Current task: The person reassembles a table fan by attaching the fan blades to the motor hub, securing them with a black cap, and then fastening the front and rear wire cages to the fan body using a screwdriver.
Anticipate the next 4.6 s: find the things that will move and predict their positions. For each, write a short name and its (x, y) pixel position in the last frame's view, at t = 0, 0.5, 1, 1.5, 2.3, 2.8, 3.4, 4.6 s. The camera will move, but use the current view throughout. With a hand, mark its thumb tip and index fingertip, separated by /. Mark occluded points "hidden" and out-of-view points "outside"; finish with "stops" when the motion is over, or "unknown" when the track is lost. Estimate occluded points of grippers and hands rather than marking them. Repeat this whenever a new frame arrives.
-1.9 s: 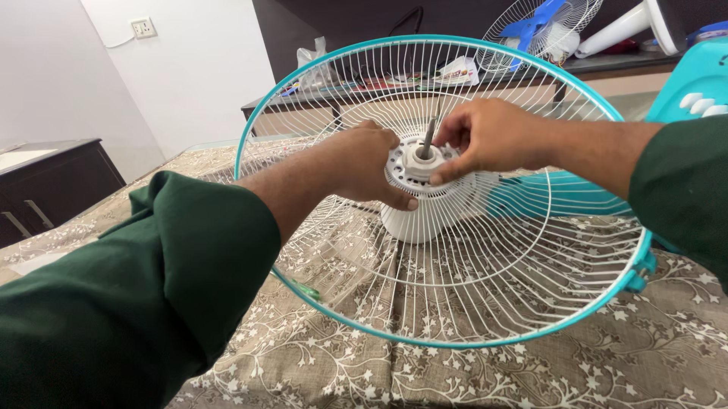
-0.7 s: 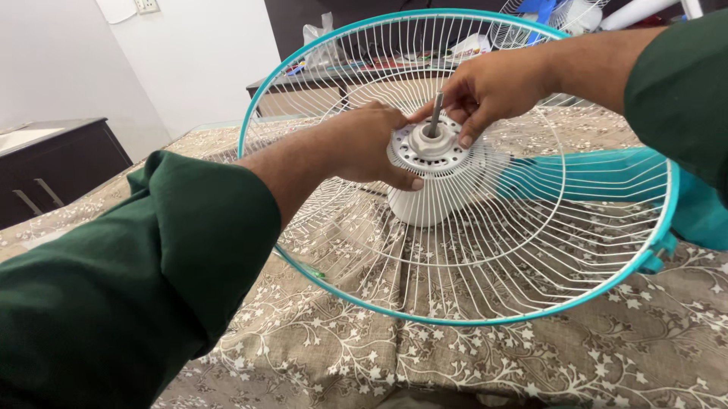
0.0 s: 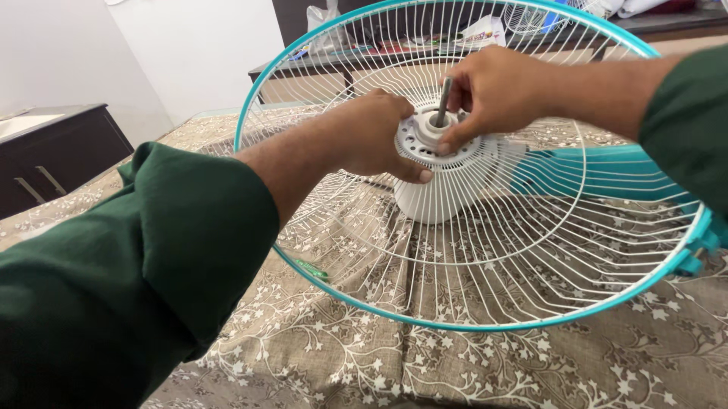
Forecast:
left hand: (431, 186)/(403, 141) (434, 189)/(407, 119) (435, 188)/(405, 126) (431, 192)/(407, 143) (430, 185)/(407, 120) (437, 187)/(411, 135) (440, 188)/(403, 129) (435, 190)/(388, 57)
right hand: (446, 157)/(462, 119) (467, 144)/(453, 111) (462, 141)/(466, 119) (445, 153)/(487, 134) (457, 126)/(427, 108) (450, 145)/(468, 116) (422, 144)/(481, 130) (456, 139)/(422, 118)

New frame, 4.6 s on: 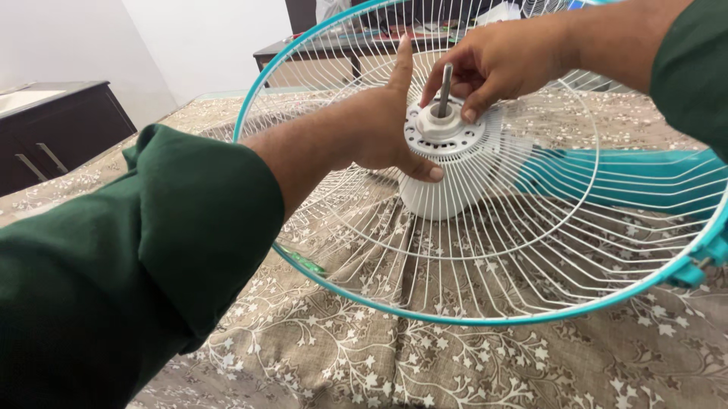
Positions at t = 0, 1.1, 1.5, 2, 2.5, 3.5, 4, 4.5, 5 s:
teal-rimmed rear wire cage: (460, 151) (447, 144) (437, 146) (437, 153) (455, 145) (533, 124) (525, 143) (527, 140) (531, 135)
white plastic lock nut: (440, 119) (518, 125) stops
teal table fan body with white motor: (609, 178) (609, 178) (609, 178) (613, 193) (643, 181) outside outside stops
left hand: (438, 180)/(394, 38) (433, 181)/(399, 47) (430, 156)/(389, 43) (235, 208)/(250, 206) (270, 185)/(296, 179) (384, 220)/(388, 169) (382, 239)/(378, 226) (405, 264)/(397, 251) (404, 264)/(395, 252)
right hand: (462, 127)/(427, 104) (540, 68)/(564, 18) (691, 100)/(652, 121) outside/(651, 143) (726, 132)/(658, 140) outside outside (434, 286)/(433, 278) (436, 288)/(441, 282)

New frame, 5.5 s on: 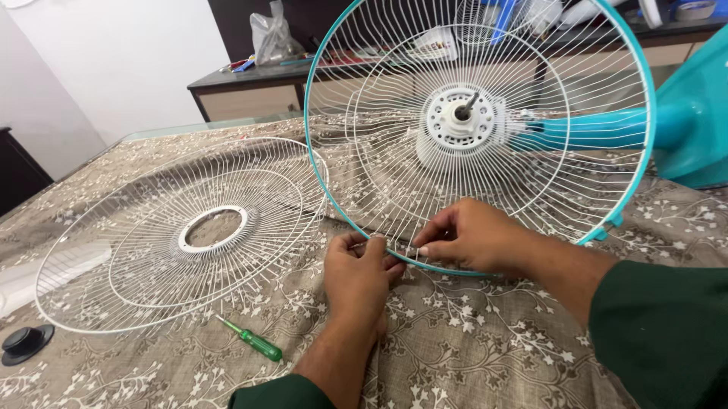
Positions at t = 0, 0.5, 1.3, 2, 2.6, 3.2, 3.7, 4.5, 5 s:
translucent three-blade propeller: (40, 276) (40, 276) (40, 276) (40, 276) (40, 276) (40, 276) outside outside (318, 14)
left hand: (380, 236)/(369, 234) (438, 259)/(444, 261) (349, 195)/(319, 194) (307, 79)/(301, 84) (297, 87)/(286, 84) (23, 342)/(15, 340) outside outside (236, 198)/(193, 150)
right hand: (424, 258)/(420, 251) (479, 264)/(476, 260) (525, 156)/(528, 148) outside/(602, 16) (593, 9)/(617, 0) (257, 237)/(258, 228) (160, 312)/(173, 304) (172, 264)/(122, 195) (393, 142)/(373, 37)

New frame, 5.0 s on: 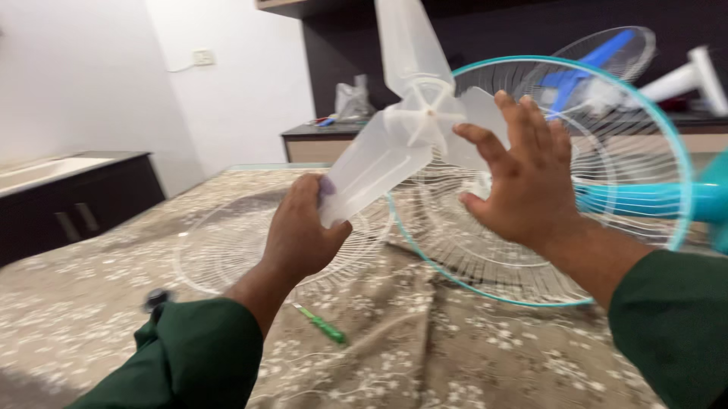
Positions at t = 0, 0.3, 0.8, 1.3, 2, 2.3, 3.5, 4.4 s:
translucent three-blade propeller: (429, 114) (550, 140) (594, 170) (576, 169) (537, 168) (538, 169) (529, 173) (522, 167)
left hand: (345, 222)/(324, 186) (437, 231)/(423, 191) (486, 247)/(466, 202) (501, 250)/(479, 204) (480, 247)/(445, 198) (480, 254)/(442, 202) (411, 179)/(397, 184) (298, 216)/(310, 224)
right hand: (464, 197)/(461, 128) (564, 212)/(569, 123) (582, 227)/(613, 145) (558, 209)/(593, 143) (540, 213)/(551, 149) (538, 212)/(548, 151) (524, 210)/(560, 152) (400, 360)/(402, 349)

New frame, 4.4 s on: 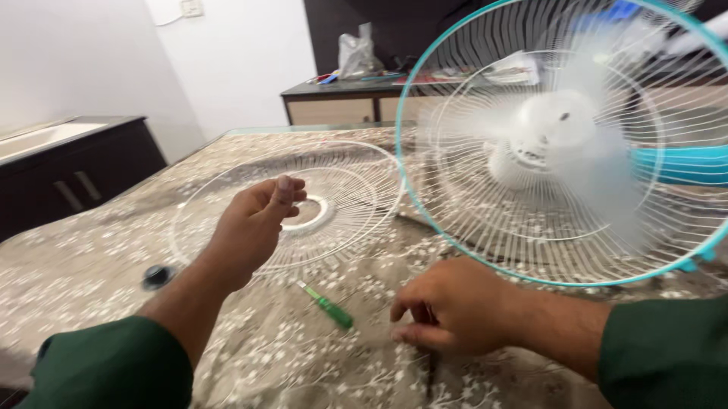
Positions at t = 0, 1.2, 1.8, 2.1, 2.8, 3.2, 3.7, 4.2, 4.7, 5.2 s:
black blade cap: (158, 276) (134, 265) (270, 161) (412, 141) (634, 110) (626, 111) (575, 109) (568, 115) stops
left hand: (288, 177)/(304, 186) (138, 265)/(129, 262) (283, 170)/(258, 155) (431, 156)/(400, 131) (576, 99)/(537, 79) (554, 131)/(530, 86) (533, 116)/(511, 109) (536, 123)/(533, 122) (539, 122)/(545, 126) (538, 124)/(544, 128)
right hand: (405, 339)/(407, 325) (298, 343)/(306, 331) (344, 288)/(339, 257) (442, 217)/(446, 174) (662, 103)/(649, 103) (667, 92)/(635, 116) (572, 128)/(594, 100) (569, 134)/(580, 109) (563, 132)/(580, 100) (571, 124)/(564, 100)

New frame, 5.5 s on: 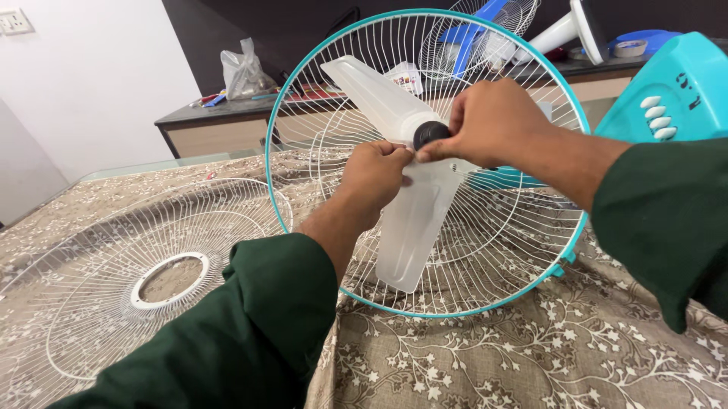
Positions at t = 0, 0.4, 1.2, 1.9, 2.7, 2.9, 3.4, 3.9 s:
right hand: (428, 163)/(462, 133) (433, 158)/(447, 128) (431, 150)/(439, 111) (432, 131)/(437, 116) (443, 153)/(423, 141) (432, 112)/(446, 107) (425, 111)/(444, 108) (426, 121)/(443, 106)

